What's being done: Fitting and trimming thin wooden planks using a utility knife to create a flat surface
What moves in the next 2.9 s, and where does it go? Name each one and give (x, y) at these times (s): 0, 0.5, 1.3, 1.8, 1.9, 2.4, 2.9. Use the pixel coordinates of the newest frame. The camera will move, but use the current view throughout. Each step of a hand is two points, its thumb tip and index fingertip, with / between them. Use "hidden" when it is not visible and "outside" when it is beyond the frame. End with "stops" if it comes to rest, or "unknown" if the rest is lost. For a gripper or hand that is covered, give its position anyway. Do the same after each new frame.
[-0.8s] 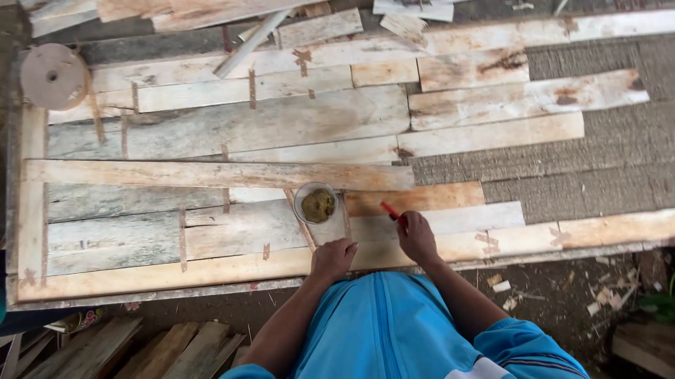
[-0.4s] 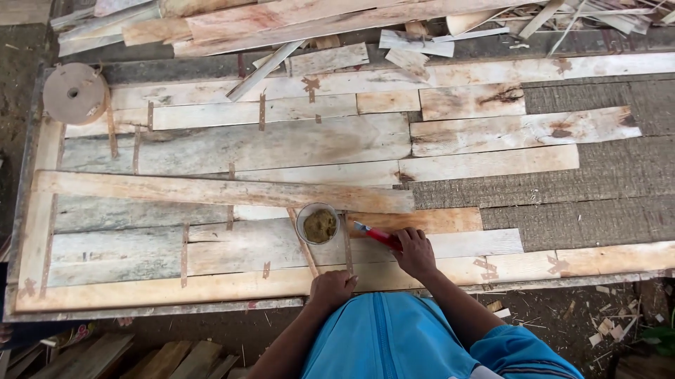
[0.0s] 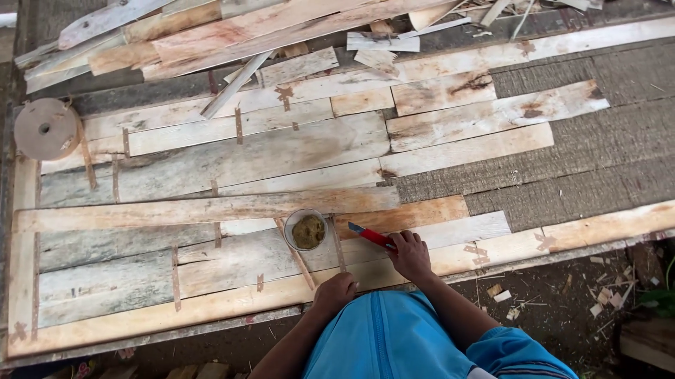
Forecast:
red utility knife: (372, 236) (374, 238) (372, 239) (370, 239) (369, 240) (357, 197) (323, 175)
long thin wooden plank: (208, 210) (208, 210) (208, 210) (208, 210) (208, 210) (201, 201) (196, 197)
left hand: (357, 284)/(353, 290) (357, 287)/(341, 298) (360, 292)/(353, 295) (365, 283)/(349, 293) (366, 278)/(350, 291) (332, 204)/(326, 212) (297, 176)/(297, 182)
right hand: (388, 252)/(391, 238) (388, 254)/(386, 237) (385, 256)/(384, 240) (378, 257)/(379, 235) (382, 255)/(378, 239) (346, 207)/(354, 203) (331, 183)/(330, 167)

